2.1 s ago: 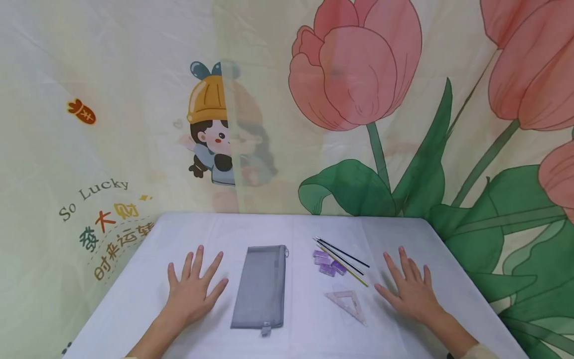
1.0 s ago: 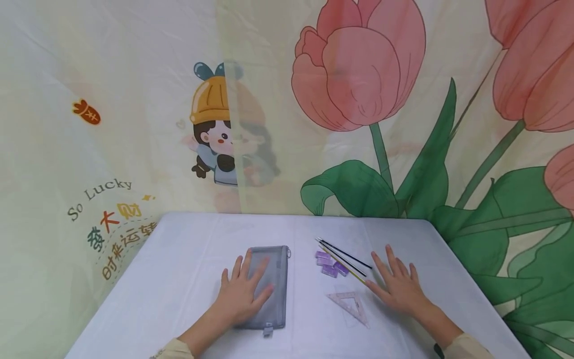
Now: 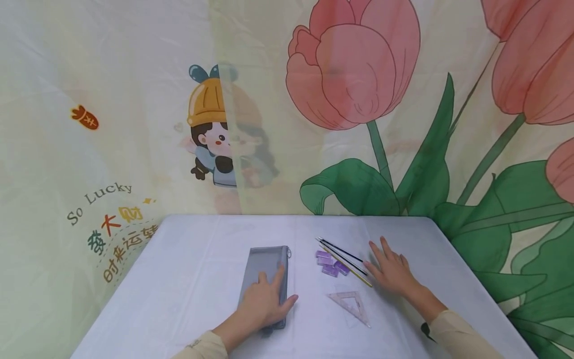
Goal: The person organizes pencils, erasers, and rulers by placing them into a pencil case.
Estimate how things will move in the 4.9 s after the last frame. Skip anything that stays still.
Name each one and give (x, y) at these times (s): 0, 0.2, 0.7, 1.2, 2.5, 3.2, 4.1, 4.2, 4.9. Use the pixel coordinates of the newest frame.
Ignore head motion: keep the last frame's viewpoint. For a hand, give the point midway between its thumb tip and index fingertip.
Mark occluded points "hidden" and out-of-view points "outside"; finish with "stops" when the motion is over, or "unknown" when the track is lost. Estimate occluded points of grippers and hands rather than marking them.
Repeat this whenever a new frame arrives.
dark blue pencil: (346, 253) (346, 253) (346, 253) (346, 253) (346, 252) (351, 252) (355, 244) (355, 242) (326, 259)
left hand: (288, 283) (287, 288) (282, 288) (280, 285) (275, 280) (272, 280) (270, 278) stops
right hand: (367, 255) (367, 255) (365, 261) (364, 266) (365, 269) (364, 269) (368, 266) (366, 265) (336, 283)

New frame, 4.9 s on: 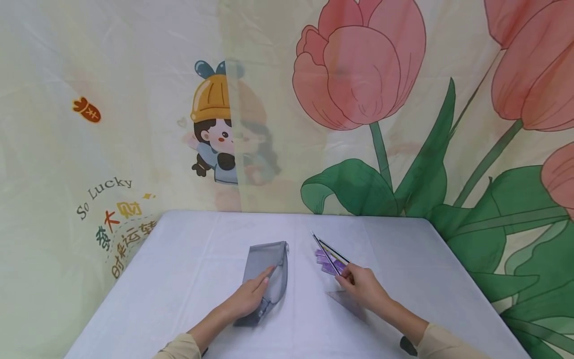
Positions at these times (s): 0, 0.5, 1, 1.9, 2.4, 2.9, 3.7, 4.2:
dark blue pencil: (328, 257) (308, 270) (300, 265) (291, 274) (275, 278) (266, 270) (262, 272) (262, 271)
right hand: (337, 282) (320, 295) (310, 290) (297, 295) (279, 300) (269, 298) (265, 300) (276, 288)

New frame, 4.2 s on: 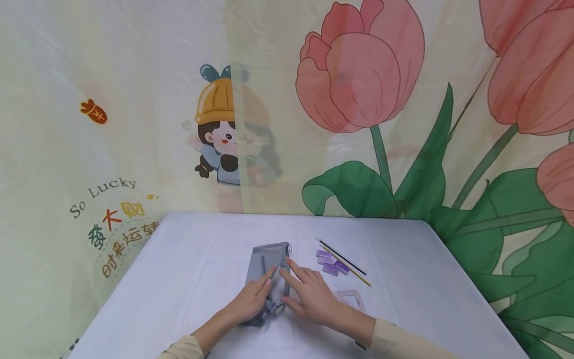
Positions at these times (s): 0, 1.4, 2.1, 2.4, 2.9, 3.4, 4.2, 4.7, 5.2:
right hand: (279, 287) (327, 275) (349, 266) (356, 263) (361, 260) (360, 261) (358, 268) stops

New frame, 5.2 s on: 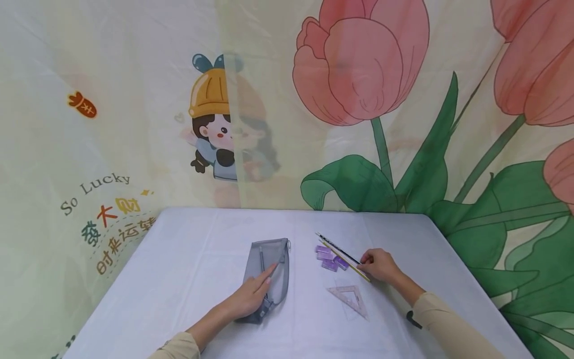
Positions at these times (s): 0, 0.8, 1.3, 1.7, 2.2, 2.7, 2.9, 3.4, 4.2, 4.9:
dark green pencil: (343, 252) (343, 251) (347, 249) (347, 241) (337, 244) (323, 259) (318, 265) (307, 276) (287, 271) (279, 273)
right hand: (358, 267) (359, 269) (362, 267) (362, 263) (353, 267) (340, 284) (336, 289) (326, 298) (300, 294) (288, 292)

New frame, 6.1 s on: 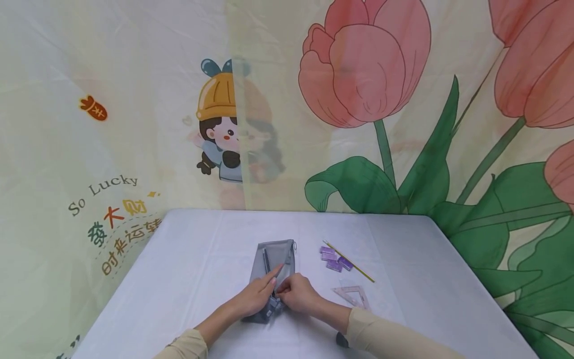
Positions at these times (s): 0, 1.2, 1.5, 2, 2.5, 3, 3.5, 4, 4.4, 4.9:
right hand: (275, 299) (305, 281) (323, 275) (344, 268) (357, 265) (363, 265) (365, 262) (365, 262) (361, 261) (358, 260)

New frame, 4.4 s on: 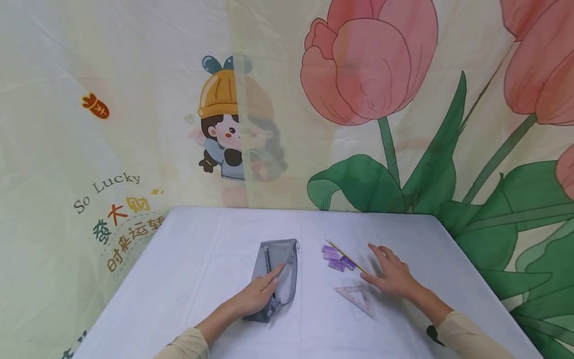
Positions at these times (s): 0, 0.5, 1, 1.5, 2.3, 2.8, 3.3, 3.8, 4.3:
yellow pencil: (351, 260) (351, 260) (351, 260) (347, 257) (346, 257) (345, 254) (345, 246) (319, 265) (304, 279)
right hand: (364, 261) (361, 259) (360, 270) (360, 273) (360, 275) (361, 274) (357, 268) (337, 281) (326, 293)

